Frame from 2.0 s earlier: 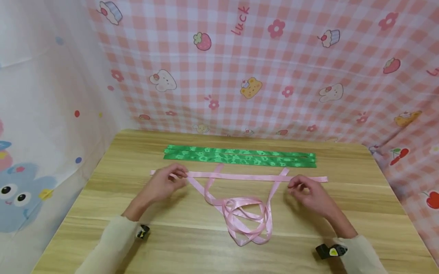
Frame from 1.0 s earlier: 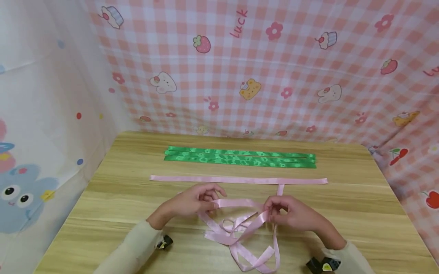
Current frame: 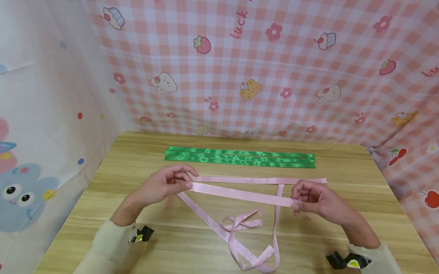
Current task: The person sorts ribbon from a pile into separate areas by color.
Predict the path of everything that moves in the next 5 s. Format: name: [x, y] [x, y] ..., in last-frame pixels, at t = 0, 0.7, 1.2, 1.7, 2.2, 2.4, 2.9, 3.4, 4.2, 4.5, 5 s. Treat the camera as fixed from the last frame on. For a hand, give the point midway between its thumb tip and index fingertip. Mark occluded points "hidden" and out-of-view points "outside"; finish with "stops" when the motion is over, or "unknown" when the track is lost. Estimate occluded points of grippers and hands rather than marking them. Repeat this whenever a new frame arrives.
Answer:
pink satin ribbon: [241, 195] [238, 193] [237, 187] [237, 179] [238, 185] [238, 185] [238, 181] stops
left hand: [194, 180] [182, 181] [169, 175] [158, 168] [165, 174] [167, 175] [169, 172] [169, 171] [159, 170] [155, 169] [154, 168]
right hand: [290, 199] [290, 192] [303, 185] [316, 179] [309, 184] [305, 183] [302, 181] [301, 176] [309, 178] [312, 177] [314, 176]

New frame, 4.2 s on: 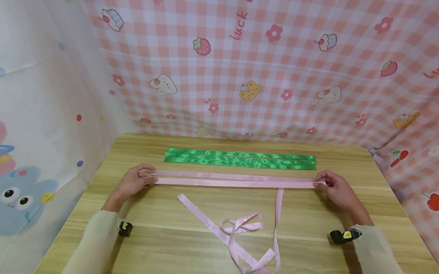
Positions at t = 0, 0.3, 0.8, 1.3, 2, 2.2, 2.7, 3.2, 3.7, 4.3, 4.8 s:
pink satin ribbon: [248, 257] [248, 257] [248, 257] [248, 257] [248, 257] [248, 257] [248, 257] [274, 242] [261, 239] [257, 205] [244, 189]
left hand: [159, 172] [155, 171] [153, 170] [153, 169] [208, 202] [220, 212] [250, 213] [240, 210] [239, 199] [208, 179] [172, 170]
right hand: [310, 180] [312, 178] [315, 178] [315, 178] [280, 208] [272, 217] [259, 220] [258, 216] [251, 212] [267, 204] [283, 190]

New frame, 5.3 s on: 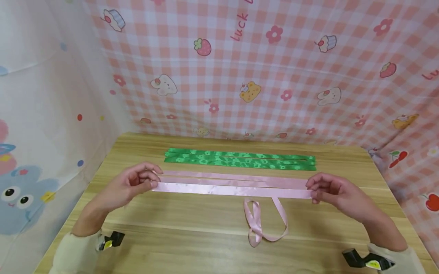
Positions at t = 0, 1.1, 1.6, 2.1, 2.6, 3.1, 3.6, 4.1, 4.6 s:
pink satin ribbon: [237, 191] [241, 175] [238, 184] [237, 188] [237, 189] stops
left hand: [160, 177] [149, 163] [153, 172] [156, 175] [154, 177] [154, 177] [167, 174] [236, 199] [248, 209]
right hand: [305, 187] [334, 175] [321, 185] [318, 186] [317, 186] [317, 185] [305, 192] [252, 222] [248, 225]

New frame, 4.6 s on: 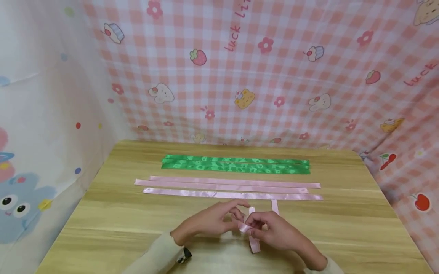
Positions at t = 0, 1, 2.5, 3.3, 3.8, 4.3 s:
pink satin ribbon: [247, 229] [235, 203] [232, 203] [233, 199] [233, 195] hidden
left hand: [245, 212] [195, 191] [156, 191] [146, 183] [142, 178] unknown
right hand: [245, 228] [277, 202] [308, 200] [322, 199] [325, 195] unknown

